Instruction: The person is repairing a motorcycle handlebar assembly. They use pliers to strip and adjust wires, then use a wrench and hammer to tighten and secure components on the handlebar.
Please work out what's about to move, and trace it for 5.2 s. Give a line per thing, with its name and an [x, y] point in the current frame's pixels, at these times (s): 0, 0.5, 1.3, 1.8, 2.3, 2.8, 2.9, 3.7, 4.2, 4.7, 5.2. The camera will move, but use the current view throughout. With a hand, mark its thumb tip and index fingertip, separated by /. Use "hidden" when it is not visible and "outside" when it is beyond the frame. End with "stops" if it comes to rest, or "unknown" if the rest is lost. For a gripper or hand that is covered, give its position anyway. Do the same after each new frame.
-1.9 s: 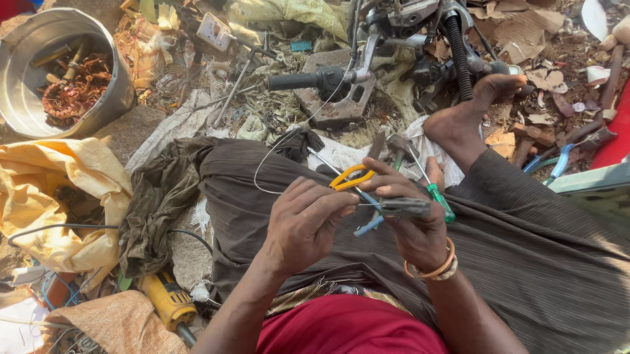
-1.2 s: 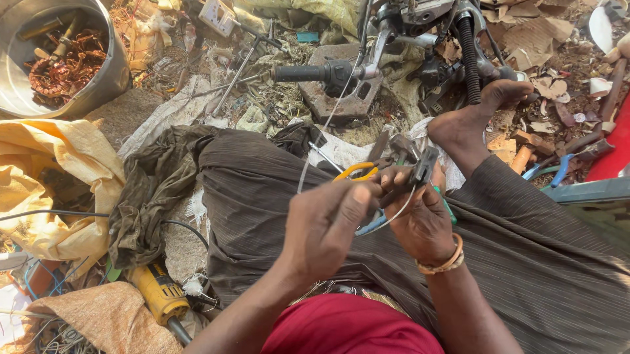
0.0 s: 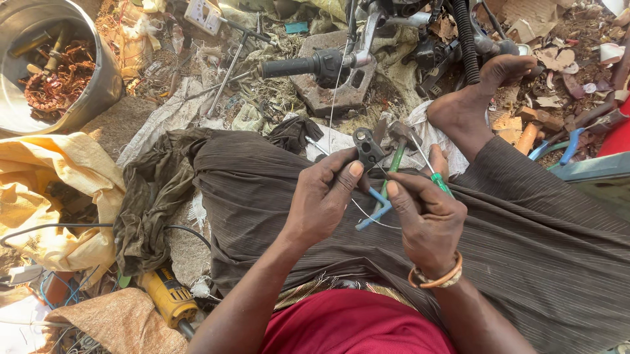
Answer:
small black lever housing: [368, 149] [385, 168] [110, 191] hidden hidden hidden hidden hidden hidden hidden hidden
thin steel cable: [362, 210] [330, 159] [354, 191] [353, 182] [416, 211] [439, 240] [376, 233] [336, 307] [384, 211] [372, 231] [399, 232]
left hand: [360, 166]/[368, 150] [375, 186]/[385, 165] [114, 175]/[91, 160] [86, 105]/[52, 92] [396, 215]/[392, 204] [409, 265]/[402, 269] [378, 251]/[393, 269] [283, 178]/[282, 182] [364, 205]/[357, 207] [402, 174]/[366, 143] [388, 230]/[396, 221]
right hand: [391, 188]/[392, 175] [421, 180]/[408, 175] [468, 133]/[463, 133] [463, 127]/[450, 136] [620, 196]/[555, 197] outside/[577, 194] [563, 232]/[500, 174] [469, 161]/[454, 152] [442, 162]/[433, 147] [410, 182]/[387, 192] [445, 171]/[426, 180]

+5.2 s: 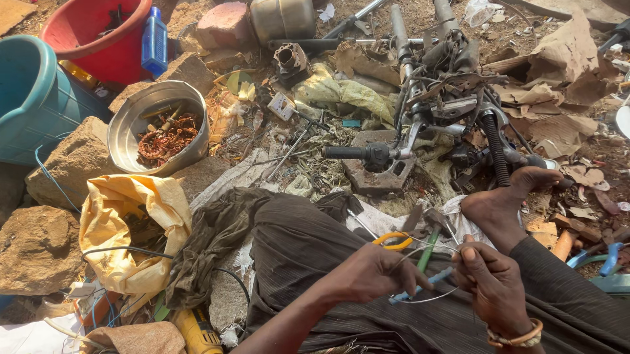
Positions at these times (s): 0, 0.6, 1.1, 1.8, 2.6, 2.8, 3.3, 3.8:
thin steel cable: [428, 299] [399, 300] [390, 299] [372, 291] [388, 292] [383, 290] [382, 285] hidden
left hand: [419, 290]/[427, 284] [375, 229]/[379, 200] [384, 255]/[373, 211] [361, 220]/[361, 211] [374, 225]/[372, 216] [359, 216]/[361, 210] [359, 227]/[360, 220] [191, 208]/[192, 202]
right hand: [472, 254]/[455, 259] [439, 257]/[420, 268] [441, 252]/[427, 254] [444, 271]/[424, 245] [429, 264]/[426, 254] [448, 289]/[419, 270] [415, 260]/[424, 256] [432, 242]/[429, 242]

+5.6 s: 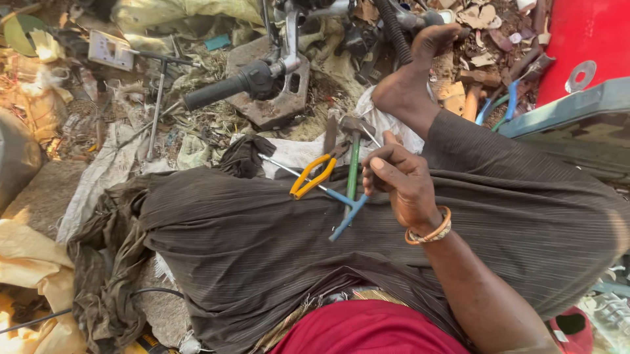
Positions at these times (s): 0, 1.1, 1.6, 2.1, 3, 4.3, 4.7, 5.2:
motorcycle handlebar and fork assembly: [320, 12] outside outside outside outside outside [371, 3] [367, 10]
left hand: [88, 104]/[13, 96] [245, 102]/[230, 100] [251, 110]/[247, 113] [259, 123]/[254, 122] [267, 117]/[263, 115] [234, 123]/[230, 113] [278, 104]/[275, 95] [353, 44]/[361, 14]
right hand: [378, 162]/[369, 163] [388, 144]/[378, 155] [364, 157]/[358, 157] [353, 159]/[349, 155] [351, 169]/[351, 176] outside outside outside

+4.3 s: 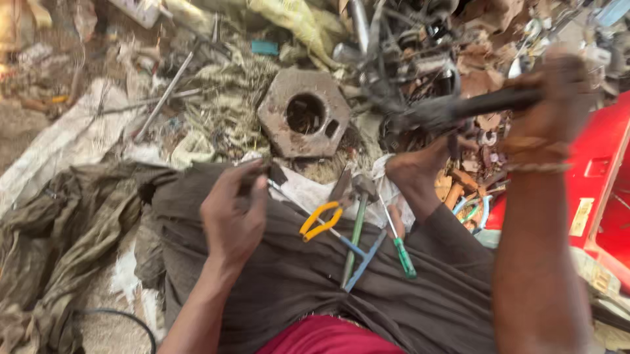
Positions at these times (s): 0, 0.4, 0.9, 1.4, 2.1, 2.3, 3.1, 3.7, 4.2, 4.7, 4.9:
motorcycle handlebar and fork assembly: [408, 54] [406, 60] [395, 59] [398, 54] [409, 64] [417, 63] [409, 66] [411, 65] [411, 71] [418, 70] [410, 80]
green-handled screwdriver: [398, 241] [398, 241] [398, 241] [398, 241] [398, 241] [398, 241] [398, 241] [398, 241] [398, 241] [382, 222] [381, 226]
left hand: [260, 178]/[256, 163] [322, 173]/[320, 157] [398, 115]/[418, 89] [393, 118]/[416, 93] [395, 121]/[398, 117] [391, 118]/[391, 119] [396, 120]/[386, 119] [395, 100]/[384, 101] [405, 158]/[398, 162] [417, 140]/[408, 114] [408, 124]/[395, 114]
right hand: [560, 54]/[557, 62] [546, 65]/[521, 77] [527, 77]/[507, 79] [494, 105]/[504, 106] [382, 240]/[389, 213] [382, 239]/[388, 214] [381, 237]/[385, 214] [382, 238]/[386, 214] [379, 238]/[383, 217] [384, 238]/[390, 215] [383, 240]/[384, 230]

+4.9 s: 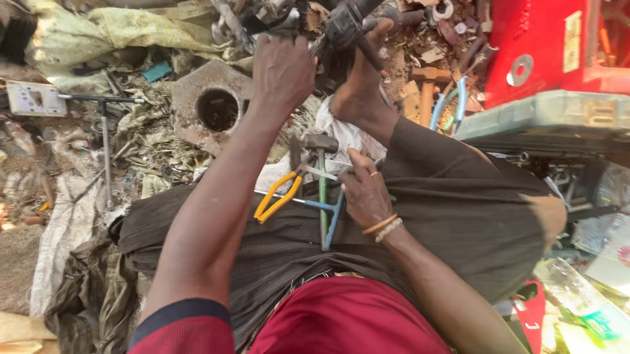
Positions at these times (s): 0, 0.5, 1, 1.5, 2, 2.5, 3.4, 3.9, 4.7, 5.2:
motorcycle handlebar and fork assembly: [290, 14] [315, 0] outside outside outside stops
blue-handled metal snips: [460, 84] [460, 84] [467, 79] [483, 173] [359, 120] [369, 104] [344, 100] [352, 118] [364, 112] [378, 99]
left hand: [315, 61]/[298, 58] [321, 76]/[303, 66] [316, 62]/[306, 52] [338, 69]/[328, 73] [331, 75]/[330, 96] [338, 78]/[334, 97] [337, 87]/[333, 102] [170, 229]/[162, 228] [63, 346]/[55, 348] [340, 33]/[328, 26]
right hand: [348, 188]/[343, 179] [368, 147]/[391, 123] [462, 95]/[467, 80] [437, 200]/[435, 185] [361, 145]/[352, 130] [373, 126]/[360, 100] [341, 127]/[327, 130] [346, 128]/[332, 118] [362, 147]/[352, 140] [384, 125]/[362, 107]

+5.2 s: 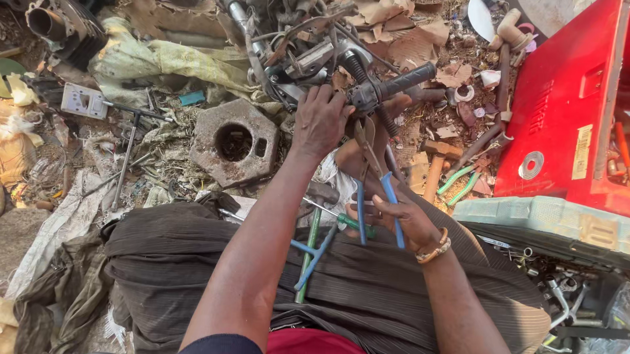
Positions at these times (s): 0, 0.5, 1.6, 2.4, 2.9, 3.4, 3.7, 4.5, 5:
blue-handled metal snips: [376, 172] [364, 167] [356, 169] [346, 167] [347, 163] [346, 161] [348, 163] [343, 168] [353, 169]
left hand: [351, 109]/[342, 102] [335, 105]/[326, 99] [334, 114]/[328, 125] [337, 109]/[334, 122] [368, 172]/[341, 159] [360, 173]/[341, 164] [357, 176]/[342, 169] [354, 165]/[339, 139] [352, 107]/[349, 107]
right hand: [376, 197]/[361, 176] [364, 185]/[357, 177] [349, 184]/[347, 180] [340, 180]/[332, 181] [336, 187]/[332, 187] [329, 197]/[328, 197] [328, 194]/[330, 197] [331, 190]/[321, 192] [351, 185]/[341, 192]

